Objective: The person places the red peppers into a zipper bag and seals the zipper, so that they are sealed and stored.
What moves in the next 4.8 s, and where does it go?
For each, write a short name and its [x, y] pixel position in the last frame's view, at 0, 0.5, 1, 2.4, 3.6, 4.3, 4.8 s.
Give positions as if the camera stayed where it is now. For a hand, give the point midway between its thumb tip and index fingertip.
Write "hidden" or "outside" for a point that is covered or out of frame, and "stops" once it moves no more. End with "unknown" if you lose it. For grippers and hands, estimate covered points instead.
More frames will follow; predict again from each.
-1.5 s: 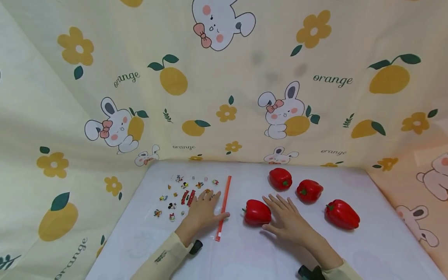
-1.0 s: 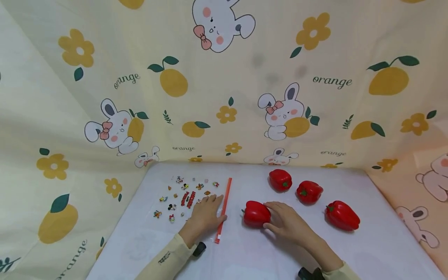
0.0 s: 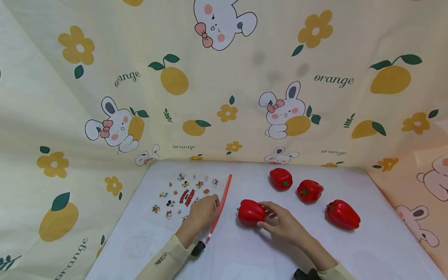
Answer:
clear cartoon-print zipper bag: [190, 201] [193, 202] [194, 202] [198, 203] stops
red bell pepper: [251, 212] [248, 206] [243, 202] [240, 201] [229, 194] [226, 193] [223, 192]
left hand: [222, 207] [226, 209] [228, 209] [233, 204] stops
right hand: [261, 215] [258, 209] [253, 205] [249, 201] [242, 199] [242, 198] [260, 194]

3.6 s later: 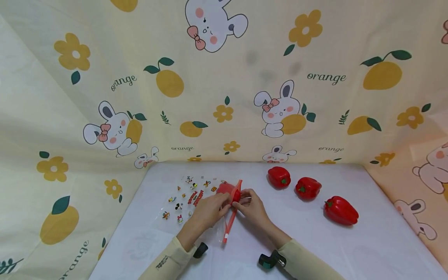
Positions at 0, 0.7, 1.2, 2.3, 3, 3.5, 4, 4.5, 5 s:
red bell pepper: [279, 177] [279, 177] [279, 177] [279, 178] [279, 178] [273, 178] [260, 188] [255, 196] [248, 202]
right hand: [240, 199] [241, 197] [259, 192] [286, 176] [286, 178] [280, 179] [270, 188] [265, 197] [259, 202]

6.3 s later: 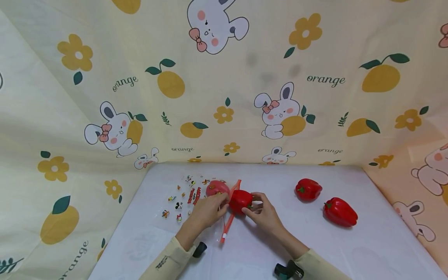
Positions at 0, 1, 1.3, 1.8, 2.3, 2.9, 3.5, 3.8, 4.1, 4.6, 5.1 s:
red bell pepper: [218, 191] [210, 190] [208, 189] [207, 189] [204, 189] [202, 188] stops
red bell pepper: [239, 201] [231, 197] [229, 196] [227, 196] [226, 195] [223, 194] stops
right hand: [251, 202] [243, 198] [241, 198] [240, 199] [238, 198] [236, 196] [245, 199] [260, 198] [277, 191] [301, 187] [313, 187]

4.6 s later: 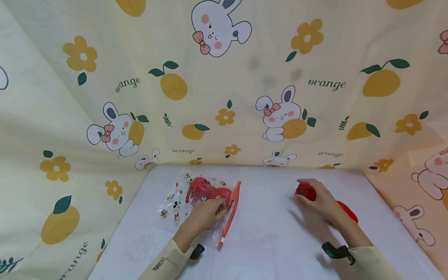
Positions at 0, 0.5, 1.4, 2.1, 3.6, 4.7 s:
red bell pepper: [308, 192] [308, 192] [307, 193] [300, 194] [253, 210] [236, 214]
right hand: [301, 189] [313, 189] [316, 192] [308, 195] [263, 211] [244, 213]

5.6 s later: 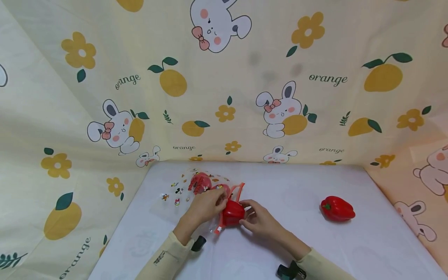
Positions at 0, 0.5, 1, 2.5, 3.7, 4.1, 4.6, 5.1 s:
red bell pepper: [232, 212] [229, 212] [227, 211] [220, 210] hidden hidden hidden hidden
right hand: [243, 212] [240, 212] [239, 213] [228, 210] [249, 204] [264, 200] [289, 195] [313, 195]

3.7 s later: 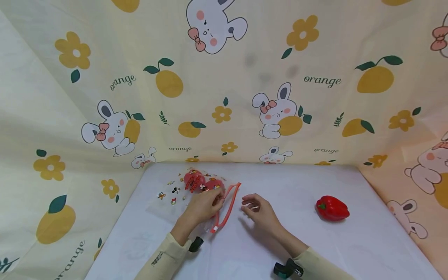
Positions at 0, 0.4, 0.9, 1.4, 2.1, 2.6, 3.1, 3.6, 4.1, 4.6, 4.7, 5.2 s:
long red bell pepper: [333, 208] [333, 208] [333, 208] [333, 208] [333, 208] [332, 208] [328, 208] [314, 205] [296, 205] [274, 207] [271, 208] [253, 208]
right hand: [246, 204] [261, 200] [284, 195] [308, 195] [330, 202] [337, 206] [337, 209] [323, 207] [304, 207] [282, 209] [279, 210] [261, 211]

